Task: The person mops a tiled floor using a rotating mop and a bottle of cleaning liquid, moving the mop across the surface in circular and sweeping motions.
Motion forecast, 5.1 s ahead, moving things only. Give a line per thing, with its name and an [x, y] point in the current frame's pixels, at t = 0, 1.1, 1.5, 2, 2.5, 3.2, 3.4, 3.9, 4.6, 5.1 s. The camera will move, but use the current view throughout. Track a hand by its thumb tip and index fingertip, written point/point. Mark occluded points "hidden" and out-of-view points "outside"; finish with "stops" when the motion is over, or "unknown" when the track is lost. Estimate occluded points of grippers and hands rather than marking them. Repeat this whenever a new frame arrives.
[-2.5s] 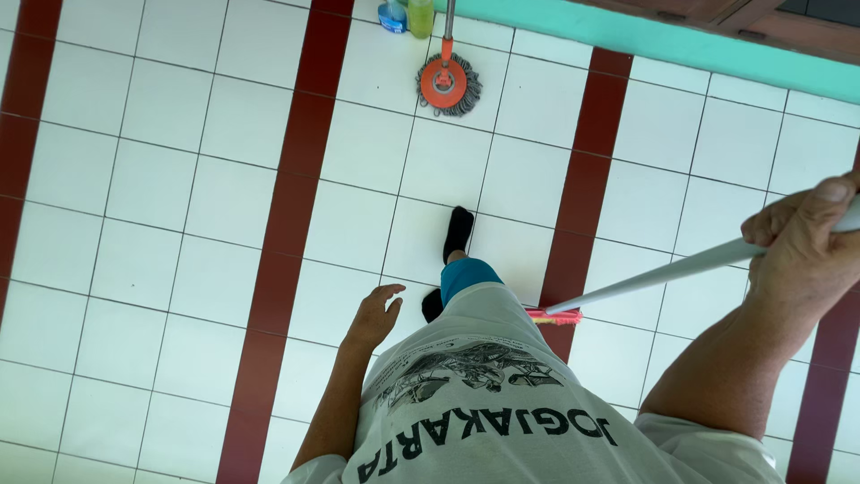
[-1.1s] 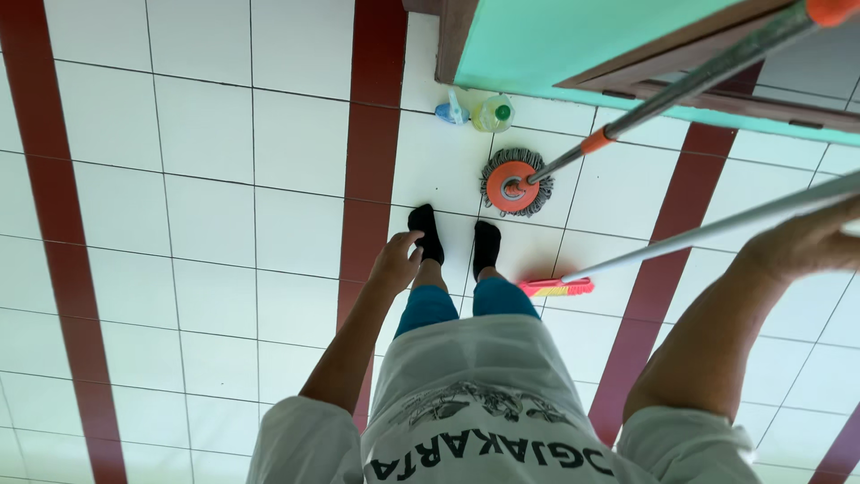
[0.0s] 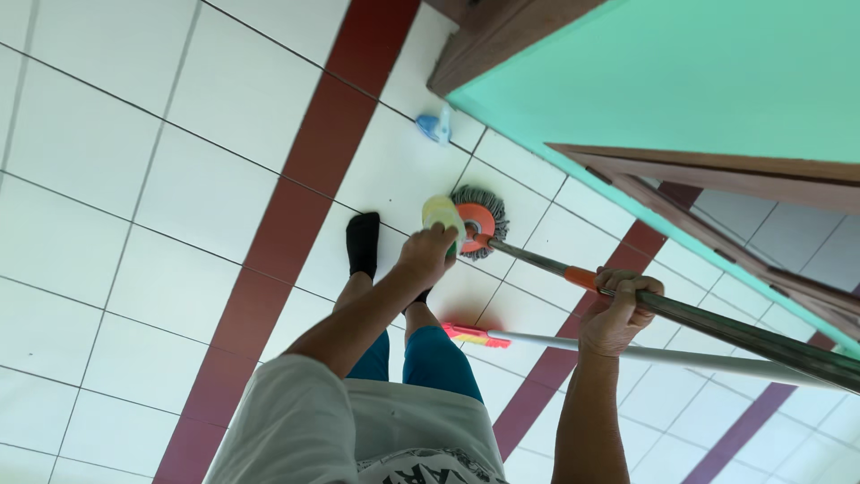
orange spin mop with metal handle: [580, 277] outside outside outside outside outside outside outside outside outside
green-capped bottle of yellow liquid: [442, 219] [263, 390] [470, 471] outside outside outside outside outside outside outside
left hand: [454, 257]/[453, 239] [292, 477]/[297, 450] outside outside outside outside outside outside outside outside
right hand: [623, 282]/[630, 286] outside outside outside outside outside outside outside outside outside

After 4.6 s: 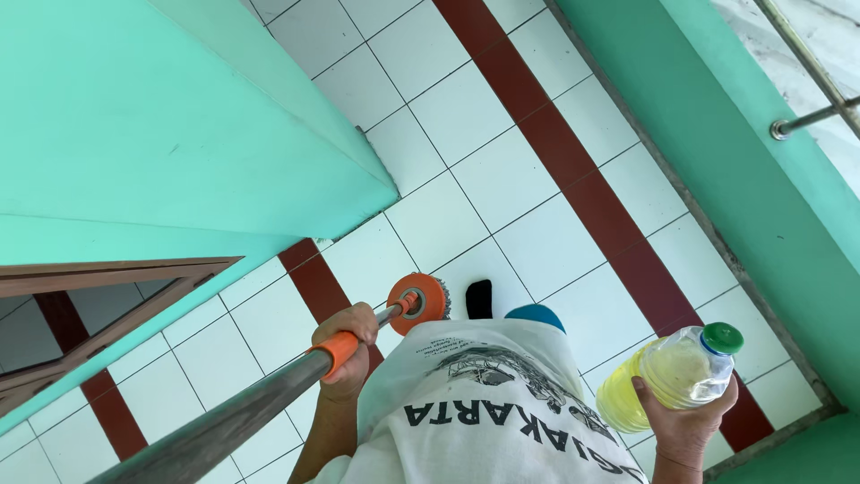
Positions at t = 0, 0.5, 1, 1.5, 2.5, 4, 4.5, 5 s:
orange spin mop with metal handle: [376, 320] [416, 104] outside outside outside outside outside outside
green-capped bottle of yellow liquid: [668, 376] [669, 137] outside outside outside outside outside outside
left hand: [320, 384]/[361, 340] [389, 160]/[406, 144] [377, 3]/[393, 25] outside outside outside unknown
right hand: [636, 378]/[718, 370] [652, 152]/[701, 95] outside outside outside outside outside outside

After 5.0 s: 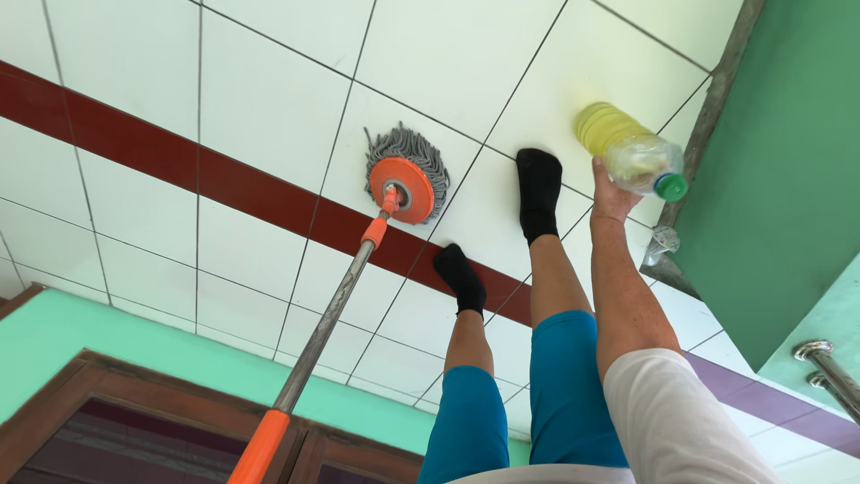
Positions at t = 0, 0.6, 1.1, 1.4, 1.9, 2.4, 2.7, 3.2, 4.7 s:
orange spin mop with metal handle: [371, 239] outside outside outside [466, 443] [254, 204] [275, 232] [290, 183] [201, 86]
left hand: outside outside outside outside outside [472, 381]/[492, 329] [489, 421]/[566, 392] [471, 417]/[503, 407] [398, 376]/[467, 311]
right hand: [595, 160]/[658, 162] outside unknown

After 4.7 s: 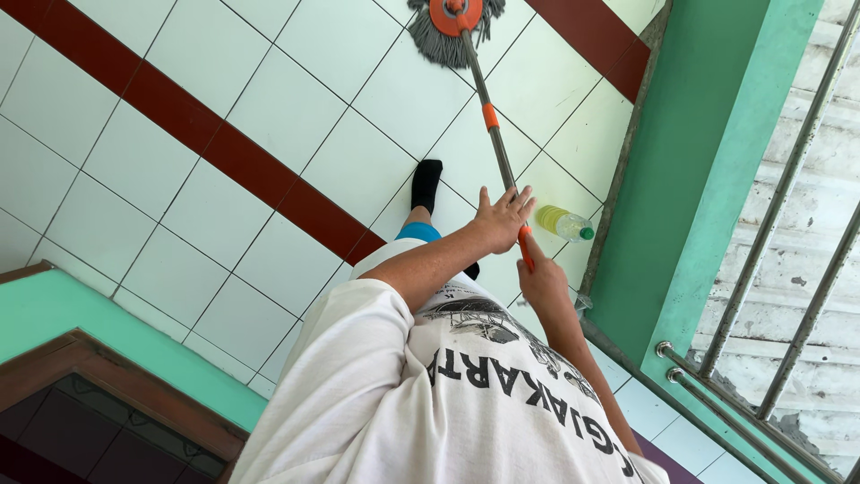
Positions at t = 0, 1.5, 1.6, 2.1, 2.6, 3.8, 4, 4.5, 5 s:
orange spin mop with metal handle: [490, 117] [528, 68] [529, 79] [532, 71] outside outside outside outside outside
left hand: [505, 231]/[535, 206] [520, 177]/[536, 169] [527, 187]/[539, 186] [532, 177]/[542, 176] [569, 39]/[596, 36] [673, 64]/[667, 60] [678, 64]/[667, 54] outside outside
right hand: [521, 265]/[529, 232] [523, 231]/[542, 196] [533, 255]/[548, 213] [531, 249]/[552, 217] [581, 78]/[596, 42] [745, 87]/[745, 61] [754, 73]/[750, 49] outside outside

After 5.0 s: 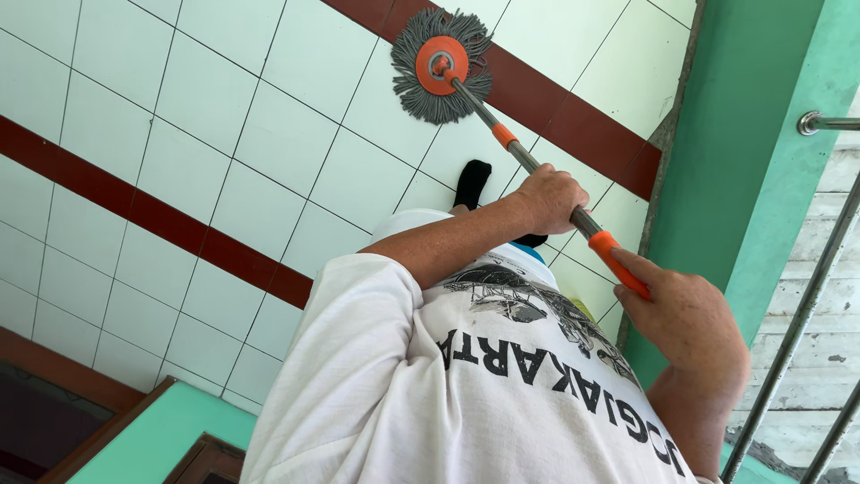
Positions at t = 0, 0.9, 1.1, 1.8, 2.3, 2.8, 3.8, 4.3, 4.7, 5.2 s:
orange spin mop with metal handle: [504, 134] [592, 216] [624, 228] [642, 246] [655, 192] [668, 301] [698, 255] [706, 206] [681, 210] [727, 70]
left hand: [583, 218]/[564, 221] [628, 322]/[615, 315] [630, 333]/[622, 327] [628, 346]/[621, 340] [620, 286]/[618, 284] [656, 406]/[648, 403] [674, 367]/[670, 362] [660, 305]/[659, 305] [664, 316]/[662, 314] [699, 196]/[698, 194]
right hand: [620, 291]/[613, 250] [666, 420]/[674, 381] [654, 429]/[668, 400] [652, 435]/[667, 407] [647, 368]/[661, 344] outside/[681, 475] [683, 457]/[697, 431] [675, 382]/[688, 361] [678, 396]/[691, 373] [725, 280]/[743, 245]

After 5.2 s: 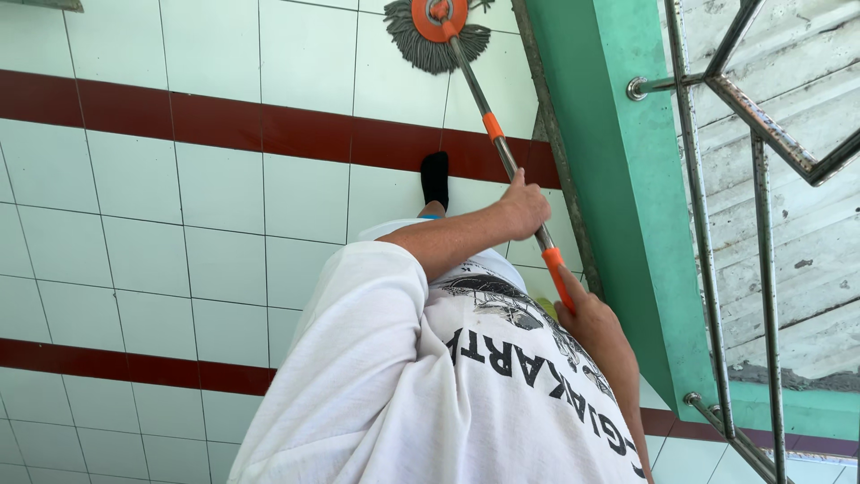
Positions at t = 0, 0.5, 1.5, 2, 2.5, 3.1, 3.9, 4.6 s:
orange spin mop with metal handle: [493, 126] [456, 55] [342, 93] [503, 208] [533, 190] [501, 131] [474, 16] outside
left hand: [528, 228]/[529, 226] [503, 166]/[503, 159] [425, 157]/[427, 156] [559, 289]/[558, 290] [551, 279]/[550, 277] [541, 233]/[538, 228] [528, 129]/[530, 123] [571, 30]/[575, 29]
right hand: [560, 307]/[567, 268] [531, 219]/[536, 188] [468, 198]/[457, 168] [610, 373]/[608, 336] [572, 354]/[585, 325] [572, 308]/[585, 274] [558, 183]/[570, 147] [618, 84]/[620, 42]

